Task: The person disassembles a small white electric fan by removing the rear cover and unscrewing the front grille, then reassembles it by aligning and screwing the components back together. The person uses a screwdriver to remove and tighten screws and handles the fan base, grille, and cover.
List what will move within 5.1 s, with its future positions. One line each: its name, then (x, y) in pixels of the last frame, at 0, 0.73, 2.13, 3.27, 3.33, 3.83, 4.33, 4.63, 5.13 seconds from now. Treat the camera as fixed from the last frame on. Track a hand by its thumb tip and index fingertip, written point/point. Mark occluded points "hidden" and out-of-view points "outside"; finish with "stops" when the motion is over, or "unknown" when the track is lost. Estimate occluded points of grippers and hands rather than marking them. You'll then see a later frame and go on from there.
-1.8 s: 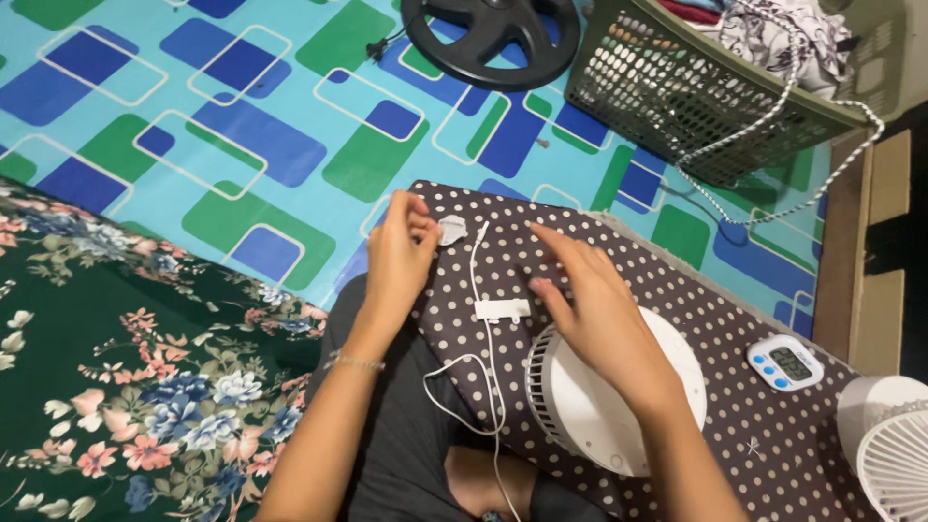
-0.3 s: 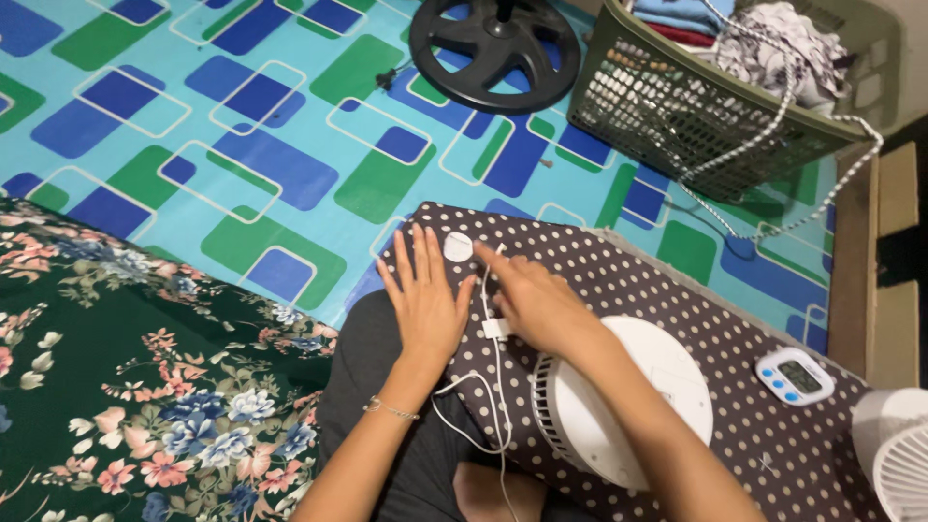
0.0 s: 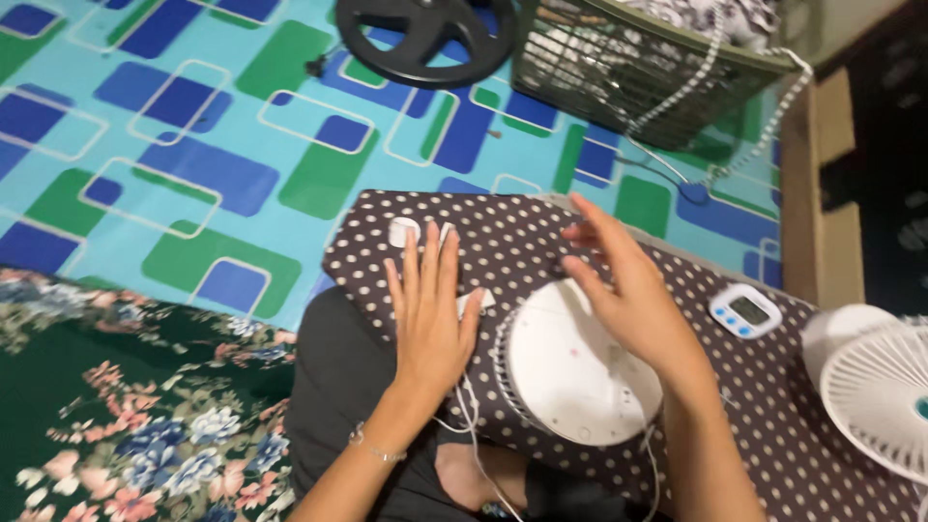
small white fan body: (577, 365) (577, 365) (572, 337) (567, 340) (567, 340) (566, 337) (581, 340) (587, 345) (588, 353)
round white slotted cover plate: (584, 361) (584, 361) (576, 336) (573, 339) (573, 339) (573, 337) (589, 340) (594, 344) (595, 350)
black-handled screwdriver: hidden (684, 391) (650, 389) (626, 400) (625, 400) (624, 397) (696, 319) (672, 286) (638, 297)
left hand: (479, 293)/(448, 236) (595, 389)/(614, 326) (525, 279)/(547, 257) (514, 283)/(547, 261) (513, 285)/(547, 262) (522, 284)/(549, 262) (600, 328)/(571, 268) (590, 301)/(591, 261) (594, 301)/(604, 267)
right hand: (568, 268)/(577, 200) (696, 381)/(699, 357) (667, 409)/(671, 388) (641, 407)/(638, 423) (642, 406)/(636, 422) (640, 402)/(642, 428) (714, 329)/(709, 319) (677, 258)/(688, 261) (626, 276)/(637, 271)

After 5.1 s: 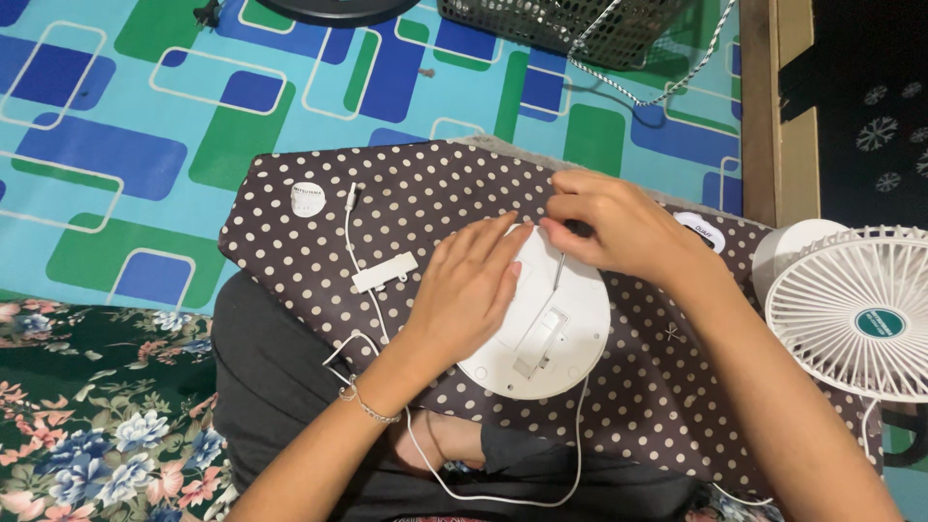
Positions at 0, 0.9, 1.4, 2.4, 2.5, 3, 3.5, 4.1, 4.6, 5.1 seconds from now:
black-handled screwdriver: (564, 252) (587, 252) (599, 283) (617, 286) (620, 292) (600, 331) (585, 340) (587, 339) (602, 319) (593, 332)
left hand: (515, 265)/(523, 225) (505, 264)/(520, 224) (511, 261)/(522, 221) (550, 316)/(565, 287) (548, 314)/(564, 284) (521, 290)/(544, 268) stops
right hand: (549, 231)/(562, 223) (572, 234)/(585, 235) (595, 253)/(619, 260) (623, 250)/(635, 265) (629, 254)/(645, 274) (623, 351)/(628, 332) (605, 358)/(611, 342) (607, 354)/(604, 342) (610, 342)/(622, 345) (613, 352)/(624, 339)

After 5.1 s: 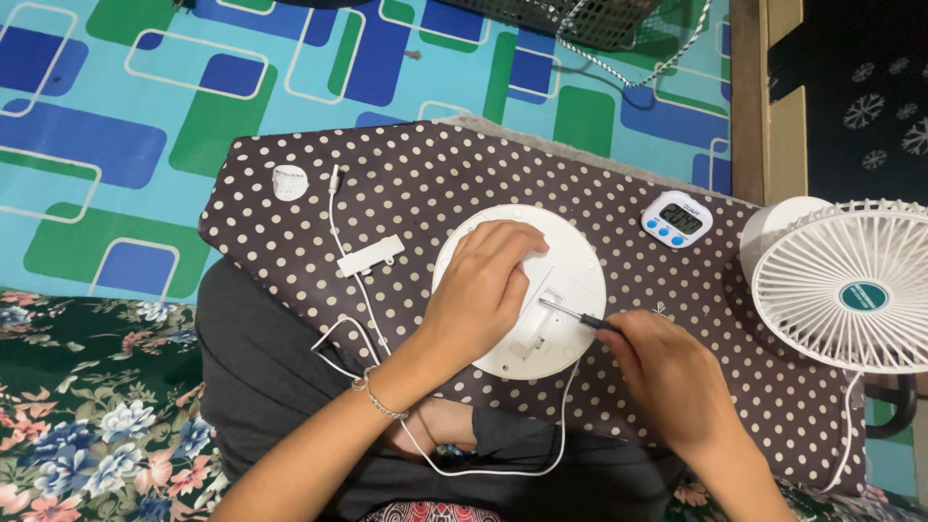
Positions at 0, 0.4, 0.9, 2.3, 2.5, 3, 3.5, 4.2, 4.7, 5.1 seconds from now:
small white fan body: (519, 291) (518, 292) (520, 289) (520, 302) (522, 302) (521, 300) (521, 302) (525, 310) (527, 312) (531, 320)
round white slotted cover plate: (519, 291) (518, 292) (520, 289) (520, 302) (522, 302) (521, 300) (521, 302) (525, 310) (527, 312) (531, 320)
black-handled screwdriver: (584, 318) (581, 322) (579, 317) (646, 290) (626, 281) (604, 265) (596, 263) (592, 266) (595, 269) (603, 277)
left hand: (513, 271)/(538, 250) (513, 271)/(538, 250) (516, 271)/(538, 249) (538, 302)/(555, 280) (540, 304)/(555, 282) (538, 299)/(555, 280) (539, 301)/(560, 280) (537, 306)/(559, 290) (545, 313)/(563, 296) (548, 316)/(565, 298)
right hand: (604, 337)/(614, 324) (605, 336)/(612, 334) (602, 331)/(611, 334) (661, 306)/(668, 295) (637, 286)/(653, 277) (609, 231)/(622, 234) (596, 238)/(604, 244) (592, 242)/(600, 242) (592, 241)/(604, 251) (605, 245)/(620, 254)

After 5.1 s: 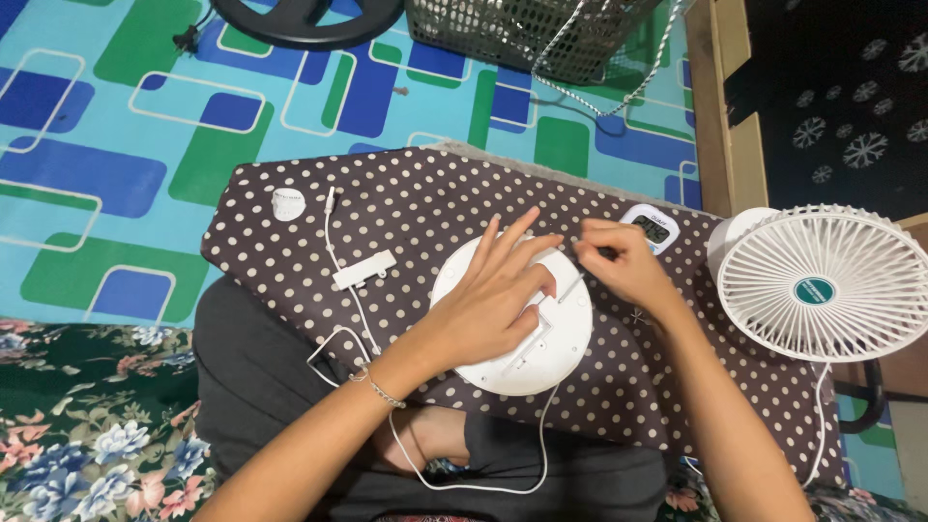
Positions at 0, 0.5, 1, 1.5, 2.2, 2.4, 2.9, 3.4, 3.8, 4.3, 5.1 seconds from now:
small white fan body: (512, 313) (507, 311) (505, 306) (509, 309) (508, 306) (508, 310) (506, 305) (496, 259) (500, 261) (507, 260) (516, 263)
round white slotted cover plate: (512, 313) (507, 311) (505, 306) (509, 309) (508, 306) (508, 310) (506, 305) (496, 257) (500, 260) (507, 257) (517, 259)
black-handled screwdriver: (580, 276) (582, 280) (576, 278) (578, 277) (603, 322) (601, 315) (591, 374) (590, 289) (591, 325) (564, 332) (574, 326)
left hand: (527, 309)/(542, 291) (543, 318)/(539, 294) (539, 313)/(535, 289) (544, 314)/(547, 294) (541, 305)/(542, 290) (541, 306)/(540, 290) (538, 299)/(538, 286) (521, 242)/(519, 221) (525, 258)/(523, 225) (531, 248)/(523, 217) (525, 233)/(517, 217)
right hand: (580, 246)/(594, 254) (584, 249)/(602, 253) (570, 252)/(582, 261) (571, 255)/(562, 262) (611, 294)/(622, 302) (591, 310)/(584, 319) (606, 348)/(618, 374) (600, 267)/(606, 292) (589, 298)/(602, 323) (577, 307)/(570, 336) (585, 307)/(581, 351)

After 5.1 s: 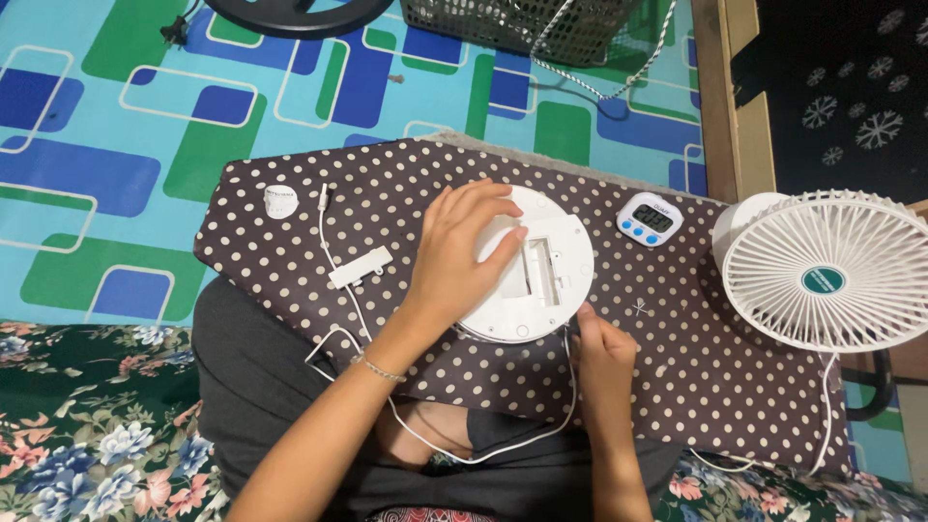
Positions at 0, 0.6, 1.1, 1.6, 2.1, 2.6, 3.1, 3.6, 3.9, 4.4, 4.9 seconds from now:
small white fan body: (513, 267) (513, 266) (514, 259) (521, 258) (519, 261) (524, 262) (524, 258) (526, 264) (524, 265) (532, 275) (532, 275)
round white slotted cover plate: (513, 262) (513, 262) (517, 255) (524, 253) (520, 257) (528, 258) (527, 254) (532, 260) (527, 261) (505, 217) (576, 315)
black-handled screwdriver: (574, 326) (622, 317) (635, 357) (602, 352) (600, 349) (566, 341) (560, 350) (509, 350) (534, 364) (614, 355) (666, 355)
left hand: (521, 236)/(513, 219) (508, 347)/(506, 254) (553, 338)/(536, 271) (525, 343)/(536, 275) (540, 335)/(536, 280) (546, 350)/(547, 276) (542, 343)/(549, 263) (526, 330)/(541, 255) (531, 345)/(550, 270) (461, 237)/(494, 208) (541, 368)/(547, 310)
right hand: (585, 307)/(581, 352) (623, 308)/(630, 333) (642, 355)/(649, 372) (610, 364)/(621, 381) (610, 352)/(624, 380) (578, 338)/(571, 368) (569, 355)/(574, 382) (519, 350)/(510, 381) (550, 367)/(534, 399) (627, 365)/(598, 382) (686, 359)/(645, 358)

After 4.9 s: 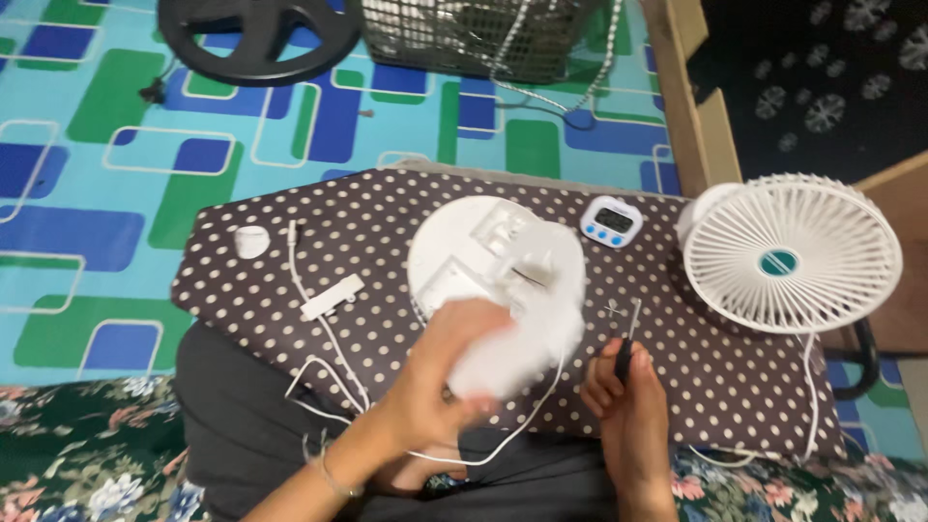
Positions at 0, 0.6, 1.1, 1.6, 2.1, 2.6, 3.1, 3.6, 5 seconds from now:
small white fan body: (486, 268) (486, 268) (486, 268) (486, 268) (486, 268) (477, 276) (465, 314) (459, 310) (450, 308)
round white slotted cover plate: (522, 316) (521, 382) (304, 265) (384, 236) (367, 225) (353, 213) stops
black-handled screwdriver: (626, 345) (624, 375) (545, 339) (512, 386) (613, 370) (601, 292) (600, 366) (593, 358) (592, 359)
left hand: (494, 372)/(499, 315) (481, 432)/(480, 360) (225, 237)/(237, 228) (360, 200)/(359, 190) (412, 230)/(388, 170) (455, 318)/(385, 269) (407, 332)/(412, 254) (403, 293)/(430, 235) (452, 408)/(471, 381)
right hand: (645, 347)/(607, 351) (603, 383)/(595, 364) (519, 338)/(520, 335) (489, 369)/(514, 372) (586, 334)/(594, 358) (561, 282)/(581, 289) (572, 351)/(576, 355) (552, 356)/(571, 359) (551, 357)/(569, 361)

